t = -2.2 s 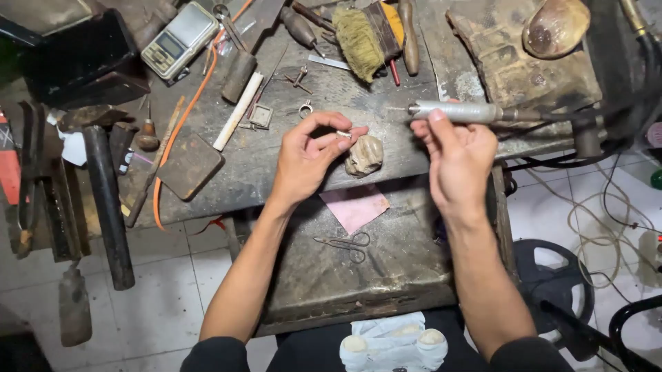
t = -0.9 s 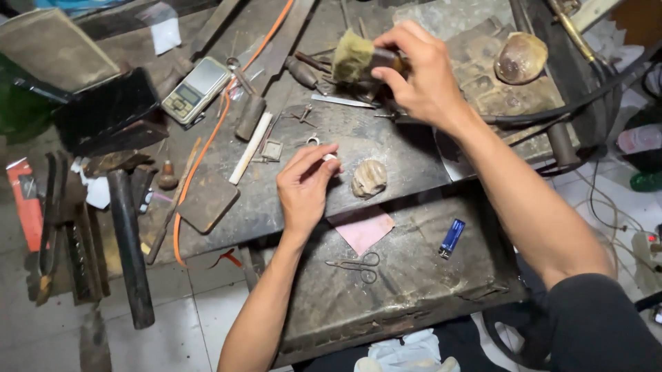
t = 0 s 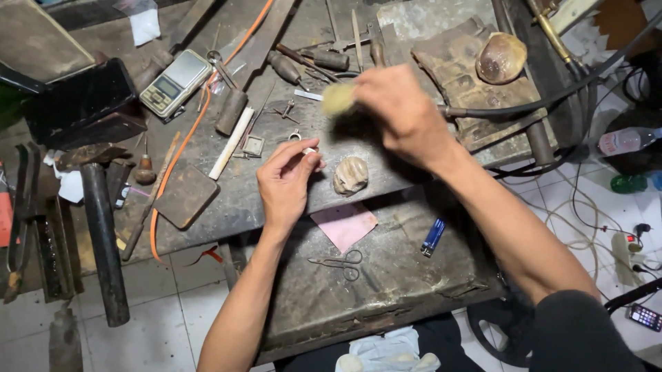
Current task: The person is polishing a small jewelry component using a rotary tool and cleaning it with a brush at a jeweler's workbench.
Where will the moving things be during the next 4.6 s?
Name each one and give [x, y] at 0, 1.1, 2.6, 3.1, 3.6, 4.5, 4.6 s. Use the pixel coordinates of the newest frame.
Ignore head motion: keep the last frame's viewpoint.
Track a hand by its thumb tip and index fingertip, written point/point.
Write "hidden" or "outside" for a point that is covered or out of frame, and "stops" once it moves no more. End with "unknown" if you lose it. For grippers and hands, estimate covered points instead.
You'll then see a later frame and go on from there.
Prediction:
wide brush with yellow handle: [350, 98] [386, 150] [392, 195] [396, 211] [417, 178] [385, 154] [381, 121]
silver ring: [310, 152] [308, 154] [327, 258] [317, 244] hidden hidden hidden
left hand: [317, 153]/[315, 140] [314, 151]/[312, 147] [334, 264]/[332, 258] [316, 249]/[314, 243] [341, 229]/[336, 210] [318, 252]/[315, 248] [318, 250]/[313, 246]
right hand: [365, 99]/[341, 91] [410, 163]/[385, 167] [404, 208]/[370, 198] [428, 207]/[390, 207] [429, 192]/[399, 173] [399, 170]/[390, 153] [382, 145]/[391, 121]

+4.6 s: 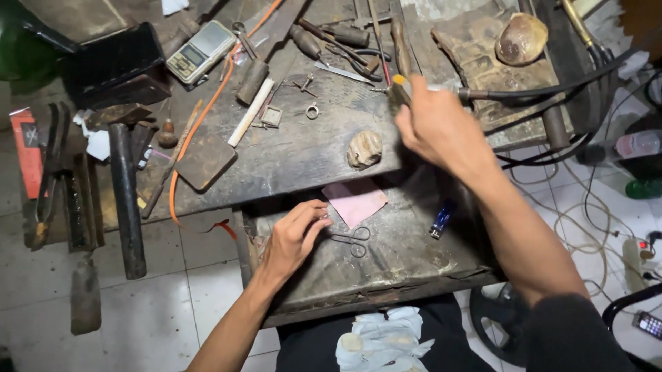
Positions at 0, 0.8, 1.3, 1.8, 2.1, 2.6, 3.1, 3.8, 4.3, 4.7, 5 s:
wide brush with yellow handle: [399, 95] [348, 141] [316, 171] [295, 171] [255, 178] [295, 204] [362, 231] [376, 145] [354, 153] [367, 162] [393, 174]
silver ring: hidden [321, 218] [320, 219] [321, 222] [326, 224] [317, 218] [309, 213] [339, 222] [348, 233] stops
left hand: [330, 220]/[325, 216] [325, 221]/[320, 220] [324, 222]/[320, 221] [326, 226]/[318, 227] [334, 227]/[328, 225] [336, 233]/[334, 229] [320, 215]/[314, 224] [343, 227]/[347, 228] [352, 240]/[347, 240] stops
right hand: [399, 120]/[409, 97] [330, 156]/[292, 131] [328, 180]/[324, 178] [308, 172]/[302, 173] [281, 170]/[250, 179] [321, 192]/[293, 200] [394, 234]/[367, 229] [395, 173]/[383, 137] [371, 169]/[367, 159] [384, 193]/[374, 171] [412, 198]/[388, 177]

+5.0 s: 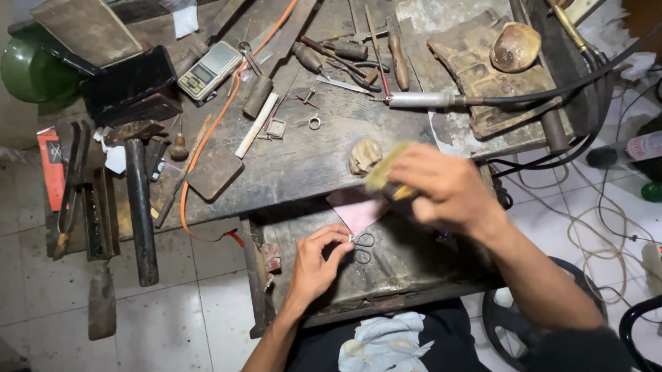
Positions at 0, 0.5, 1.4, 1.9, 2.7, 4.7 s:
wide brush with yellow handle: [391, 179] [379, 185] hidden hidden [350, 200] [427, 132]
silver ring: [351, 238] [357, 239] [355, 240] [352, 240] [345, 229] [351, 192]
left hand: [352, 244]/[351, 244] [358, 245]/[358, 246] [354, 245]/[354, 246] [351, 244]/[352, 244] [347, 239]/[347, 232] [353, 198]/[334, 186]
right hand: [410, 202]/[386, 182] [393, 210]/[366, 189] [317, 151]/[311, 133] [341, 198]/[308, 174] [365, 207]/[353, 203] unknown

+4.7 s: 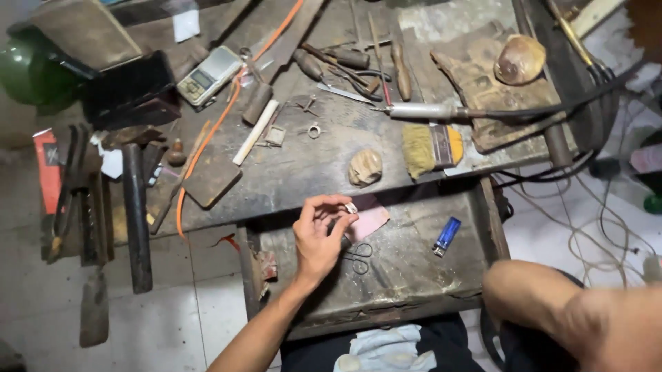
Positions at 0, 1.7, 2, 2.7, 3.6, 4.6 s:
silver ring: [351, 208] [352, 210] [352, 212] [350, 179] [353, 190] [352, 193]
left hand: [353, 214]/[334, 201] [355, 216]/[337, 202] [356, 218]/[339, 204] [351, 188]/[331, 166] [354, 194]/[357, 192] [356, 198]/[354, 198]

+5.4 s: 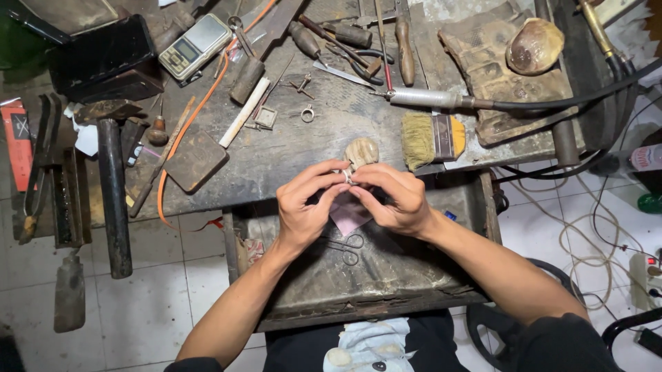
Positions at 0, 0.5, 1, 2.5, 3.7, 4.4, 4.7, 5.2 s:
left hand: [349, 181]/[348, 178] [347, 185]/[333, 169] [346, 187]/[334, 169] [346, 185]/[339, 167] [348, 186]/[342, 164] [350, 192]/[328, 147] stops
right hand: [353, 185]/[354, 181] [353, 183]/[352, 183] [355, 180]/[354, 181] [352, 189]/[349, 184] [352, 203]/[344, 179] [355, 205]/[346, 176] stops

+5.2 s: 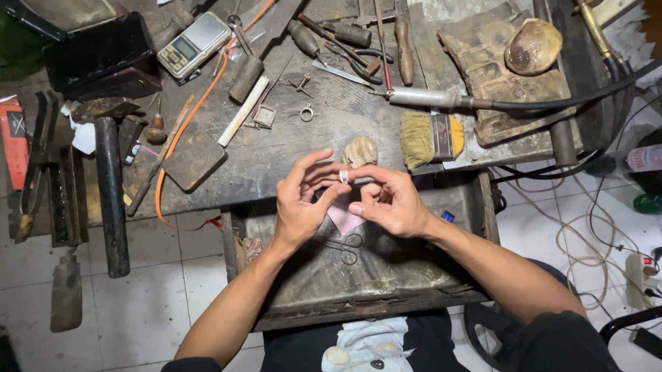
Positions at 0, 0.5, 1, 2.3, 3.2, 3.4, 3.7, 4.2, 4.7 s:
silver rotary tool handpiece: [424, 97] [424, 97] [424, 97] [456, 173] [425, 151] [415, 152] [411, 156] [411, 149] [427, 144]
silver ring: [343, 176] [343, 173] [336, 175] [322, 158] stops
long white stick: [243, 112] [243, 112] [243, 112] [242, 107] [313, 124] [336, 143] [342, 147] [338, 147] [257, 125]
left hand: [345, 186]/[328, 150] [344, 184]/[325, 147] [342, 179]/[337, 163] [259, 138]/[251, 119] [315, 169]/[319, 157] [340, 178]/[347, 158] [344, 183]/[356, 165] [339, 182]/[348, 164] [249, 145]/[244, 138]
right hand: [352, 207]/[343, 176] [356, 205]/[344, 173] [418, 137]/[417, 141] [466, 157]/[519, 139] [392, 153]/[444, 127] [383, 152]/[434, 130] [385, 158]/[429, 139] [383, 152]/[429, 132] [398, 141]/[446, 123]

